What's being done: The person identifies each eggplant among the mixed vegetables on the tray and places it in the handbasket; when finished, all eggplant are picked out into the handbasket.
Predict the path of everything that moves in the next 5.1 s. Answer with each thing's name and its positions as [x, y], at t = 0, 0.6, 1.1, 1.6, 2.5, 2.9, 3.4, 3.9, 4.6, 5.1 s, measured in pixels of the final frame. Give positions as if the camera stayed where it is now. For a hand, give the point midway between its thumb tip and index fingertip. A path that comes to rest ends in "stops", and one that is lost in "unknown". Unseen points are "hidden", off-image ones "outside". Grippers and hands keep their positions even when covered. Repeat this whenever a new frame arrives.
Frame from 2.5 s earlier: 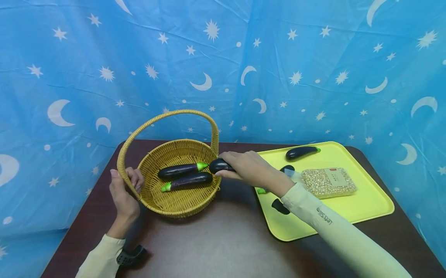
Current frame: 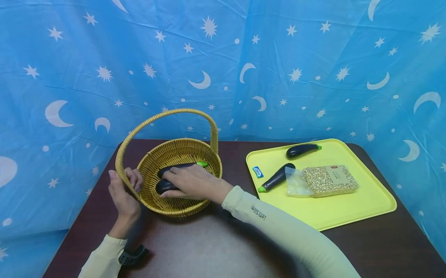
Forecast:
right hand: [158, 189] [161, 192] [164, 191] [181, 184] [235, 160] [266, 148] [279, 144] [288, 150] [292, 156] [291, 151]

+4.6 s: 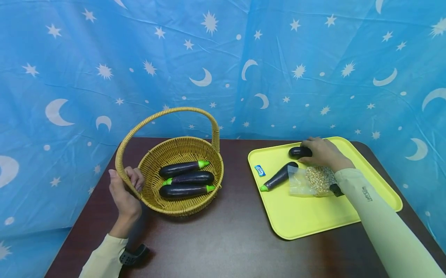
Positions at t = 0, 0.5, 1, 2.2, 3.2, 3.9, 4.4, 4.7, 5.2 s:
purple eggplant with green stem: [305, 151] [305, 145] [291, 145] [249, 153] [196, 160] [182, 152] [177, 151] [181, 151] [181, 154]
right hand: [295, 155] [294, 149] [279, 148] [235, 155] [183, 164] [165, 159] [156, 158] [159, 155] [161, 159]

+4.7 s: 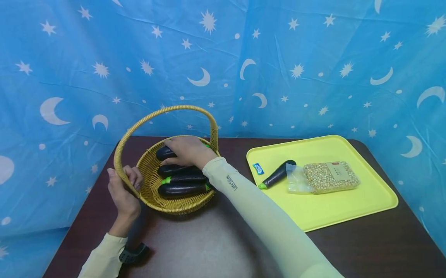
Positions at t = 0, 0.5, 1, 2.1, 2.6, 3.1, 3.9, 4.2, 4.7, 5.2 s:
right hand: [157, 155] [160, 158] [159, 158] [181, 165] [205, 166] [226, 167] [257, 177] [261, 181] stops

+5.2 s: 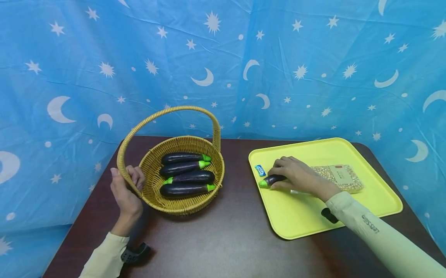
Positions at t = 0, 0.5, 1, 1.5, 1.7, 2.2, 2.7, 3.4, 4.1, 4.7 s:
purple eggplant with green stem: [279, 178] [274, 173] [270, 170] [269, 168] [269, 168] [260, 166] [250, 165] [221, 162] [193, 162] [177, 157]
right hand: [264, 184] [258, 178] [256, 175] [256, 173] [256, 174] [249, 172] [238, 172] [209, 167] [182, 166] [164, 162]

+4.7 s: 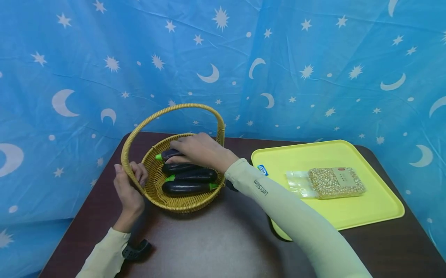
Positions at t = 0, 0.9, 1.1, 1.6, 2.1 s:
right hand: [167, 159] [172, 156] [176, 155] [184, 154] [194, 155]

